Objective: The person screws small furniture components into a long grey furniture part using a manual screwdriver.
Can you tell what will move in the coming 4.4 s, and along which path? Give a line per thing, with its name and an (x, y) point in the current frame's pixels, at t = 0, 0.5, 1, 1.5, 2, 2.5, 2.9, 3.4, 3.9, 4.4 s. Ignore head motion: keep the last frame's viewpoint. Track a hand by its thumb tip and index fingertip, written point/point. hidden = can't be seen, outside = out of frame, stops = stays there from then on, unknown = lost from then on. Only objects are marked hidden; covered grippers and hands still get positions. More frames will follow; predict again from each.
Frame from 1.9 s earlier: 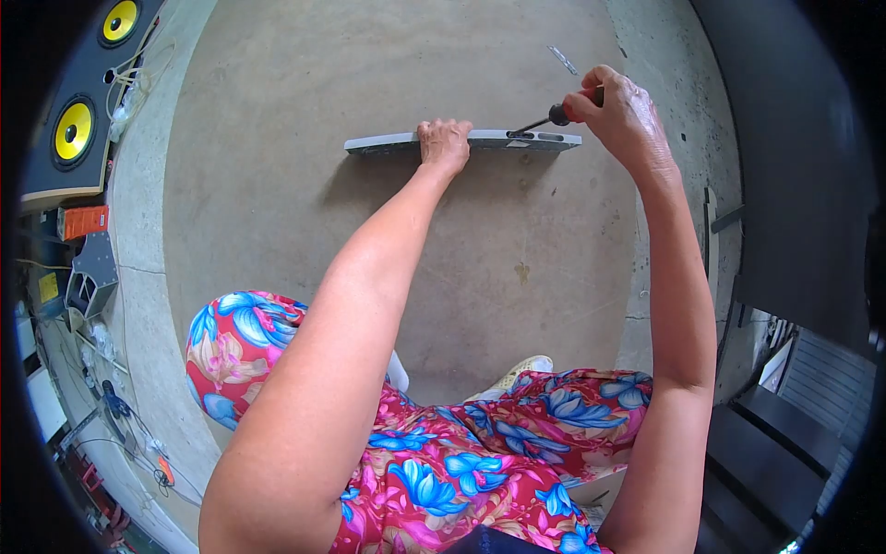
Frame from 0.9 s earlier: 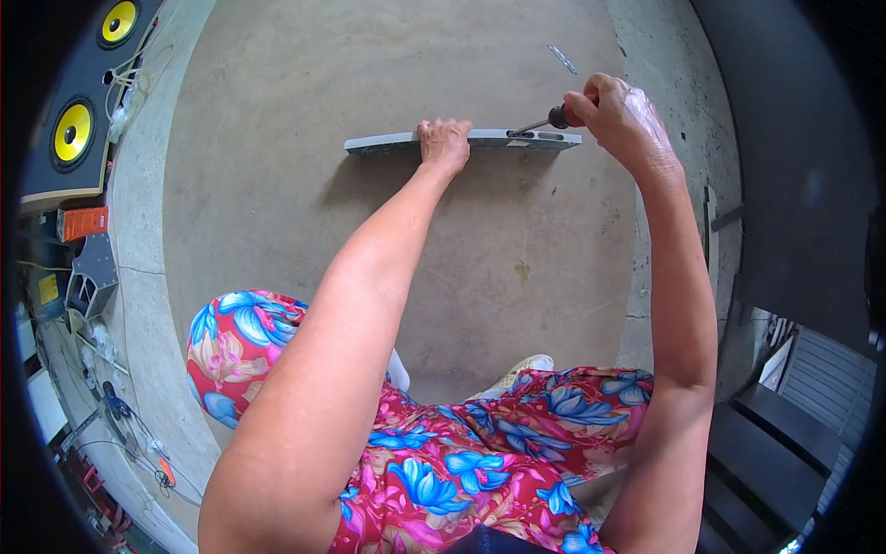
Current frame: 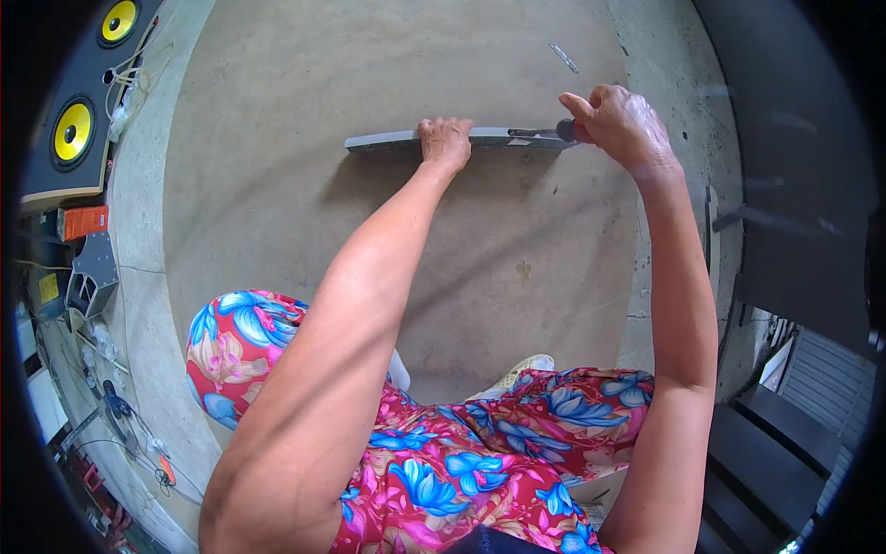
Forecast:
red and black screwdriver: (565, 130) (565, 133) (567, 130) (572, 129) (589, 126) (615, 176) (596, 180) (584, 171) (598, 171) (601, 177)
right hand: (568, 110)/(590, 124) (582, 133)/(599, 137) (583, 131)/(589, 130) (597, 133)/(593, 118) (618, 132)/(615, 113) (635, 177)/(637, 165) (610, 179)/(615, 172) (594, 168)/(606, 163) (610, 167)/(623, 167) (615, 171)/(625, 177)

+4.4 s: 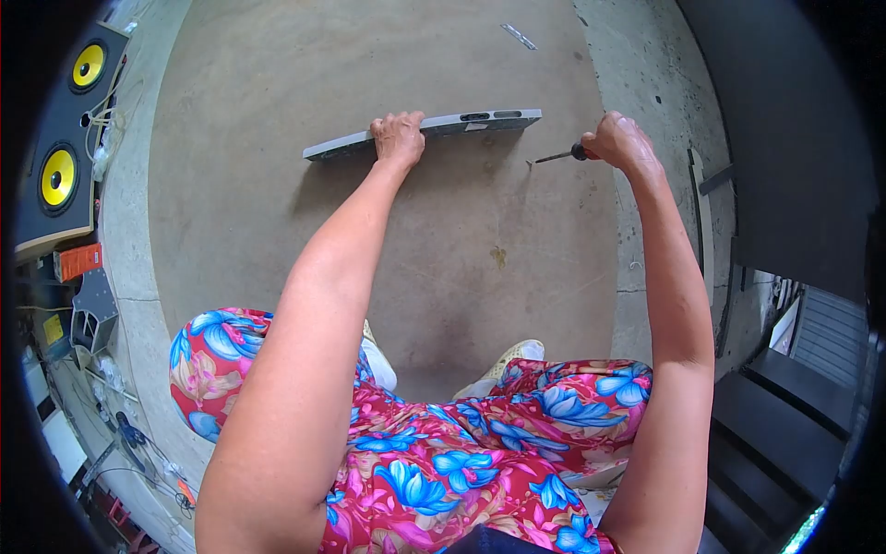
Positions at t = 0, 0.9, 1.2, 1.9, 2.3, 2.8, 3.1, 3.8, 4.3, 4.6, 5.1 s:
long grey furniture panel: (424, 129) (421, 138) (418, 141) (417, 147) (413, 155) (414, 158) (418, 168) (419, 168) (419, 173) (418, 175) (396, 177)
small metal screw: (529, 163) (521, 175) (522, 178) (519, 178) (514, 177) (517, 175) (517, 175) (515, 176) (513, 178) (500, 186) (498, 190)
left hand: (415, 132)/(419, 122) (411, 144)/(419, 132) (407, 148)/(417, 135) (411, 154)/(413, 139) (414, 157)/(411, 139) (447, 145)/(451, 126) (456, 152)/(459, 140) (457, 151)/(466, 143) (430, 177)/(433, 153) (414, 173)/(418, 171) (398, 182)/(401, 161)
right hand: (590, 144)/(602, 150) (603, 145)/(611, 164) (604, 149)/(610, 167) (596, 147)/(609, 166) (592, 145)/(604, 165) (597, 147)/(604, 164) (595, 145)/(608, 164) (594, 146)/(602, 164) (596, 146)/(608, 166) (585, 142)/(599, 162) (586, 145)/(600, 164)

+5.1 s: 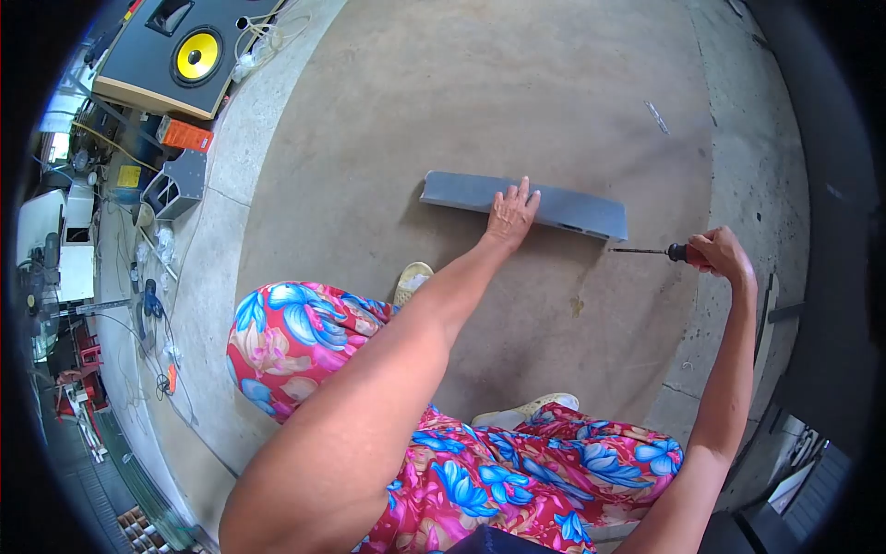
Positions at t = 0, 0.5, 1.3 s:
long grey furniture panel: (525, 204) (525, 210) (553, 162)
left hand: (524, 209)/(534, 192) (515, 226)/(542, 186) (571, 182)/(577, 146)

